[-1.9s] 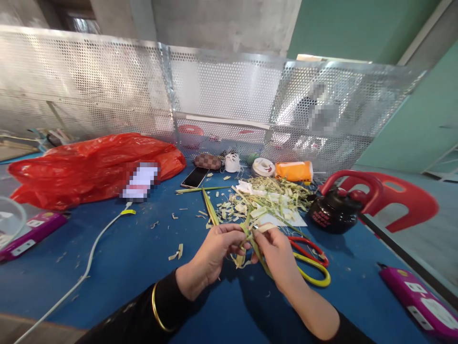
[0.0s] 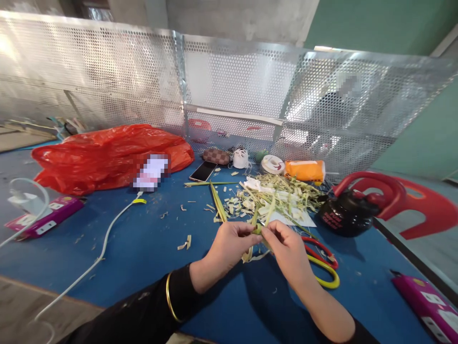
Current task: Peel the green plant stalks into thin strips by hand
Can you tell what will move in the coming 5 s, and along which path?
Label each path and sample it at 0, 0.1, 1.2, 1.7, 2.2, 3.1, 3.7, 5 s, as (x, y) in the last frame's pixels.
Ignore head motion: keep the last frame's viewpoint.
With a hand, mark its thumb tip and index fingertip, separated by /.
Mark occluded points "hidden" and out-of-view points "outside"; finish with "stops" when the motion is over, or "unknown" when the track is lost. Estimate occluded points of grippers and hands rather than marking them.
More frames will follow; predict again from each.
bunch of pale green leaf strips: (257, 231) (256, 229) (258, 230) (259, 232) (260, 239) (267, 246) (263, 239) (252, 234)
left hand: (266, 238)/(261, 243) (263, 234)/(259, 231) (260, 231)/(253, 229) (257, 232)/(253, 230) (256, 245)/(258, 247) (274, 259)/(266, 259) (268, 234)/(265, 245) (262, 228)/(258, 238)
right hand: (260, 228)/(269, 242) (261, 226)/(269, 242) (283, 224)/(276, 227) (266, 231)/(273, 245) (264, 229)/(263, 237) (276, 223)/(270, 217) (261, 228)/(266, 236) (251, 240)/(249, 247)

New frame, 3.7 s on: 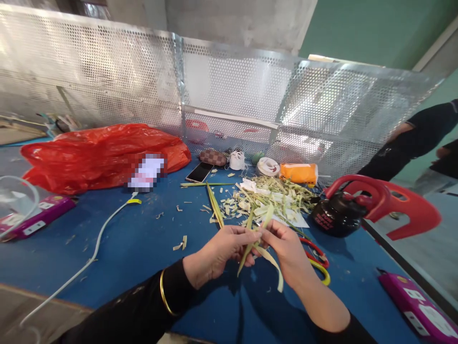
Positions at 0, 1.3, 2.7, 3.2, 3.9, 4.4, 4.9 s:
bunch of pale green leaf strips: (258, 239) (248, 235) (247, 229) (257, 238) (260, 243) (258, 238) (257, 238)
left hand: (263, 234)/(260, 245) (258, 228)/(254, 238) (256, 223)/(246, 234) (264, 239)/(260, 255) (269, 246)/(264, 261) (266, 240)/(259, 252) (267, 237)/(263, 248)
right hand: (257, 228)/(261, 236) (246, 240)/(245, 247) (265, 229)/(265, 228) (261, 229)/(257, 235) (264, 226)/(261, 230) (259, 225)/(264, 239) (266, 219)/(265, 229)

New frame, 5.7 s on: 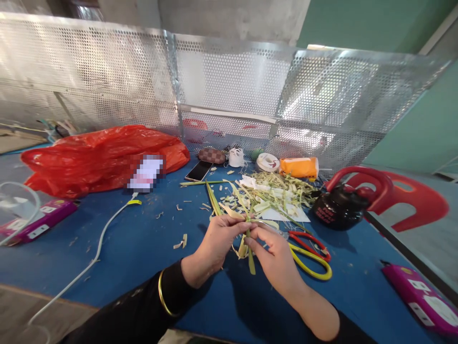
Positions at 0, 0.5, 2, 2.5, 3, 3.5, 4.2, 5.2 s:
bunch of pale green leaf strips: (248, 232) (244, 232) (254, 237) (253, 239) (255, 244) (259, 240) (248, 229) (254, 233)
left hand: (255, 225)/(257, 224) (253, 222)/(250, 220) (265, 238)/(259, 243) (260, 243)/(258, 248) (266, 254)/(258, 265) (264, 233)/(266, 247) (252, 223)/(255, 225) (260, 234)/(262, 241)
right hand: (248, 238)/(250, 251) (246, 240)/(246, 252) (259, 223)/(263, 236) (265, 221)/(270, 208) (255, 231)/(260, 245) (277, 215)/(270, 211) (254, 230)/(258, 246) (260, 222)/(262, 233)

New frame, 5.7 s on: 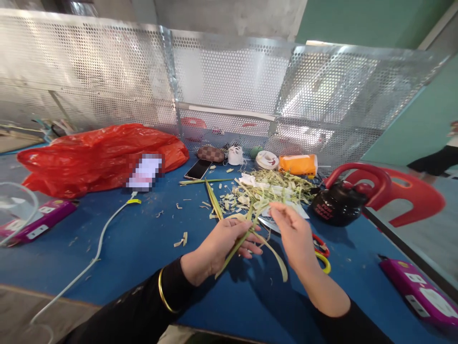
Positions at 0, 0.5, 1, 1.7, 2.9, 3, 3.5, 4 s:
bunch of pale green leaf strips: (252, 226) (244, 225) (243, 229) (245, 233) (250, 231) (251, 229) (253, 227) (247, 225)
left hand: (253, 223)/(261, 232) (245, 219)/(249, 222) (256, 226)/(256, 225) (252, 234)/(255, 240) (258, 223)/(258, 232) (258, 223)/(257, 231) (253, 231)/(254, 227) (242, 215)/(239, 216)
right hand: (273, 210)/(269, 208) (250, 238)/(238, 236) (248, 246)/(235, 247) (255, 243)/(246, 246) (262, 221)/(262, 226) (258, 220)/(260, 229) (257, 218)/(262, 228) (254, 231)/(248, 224)

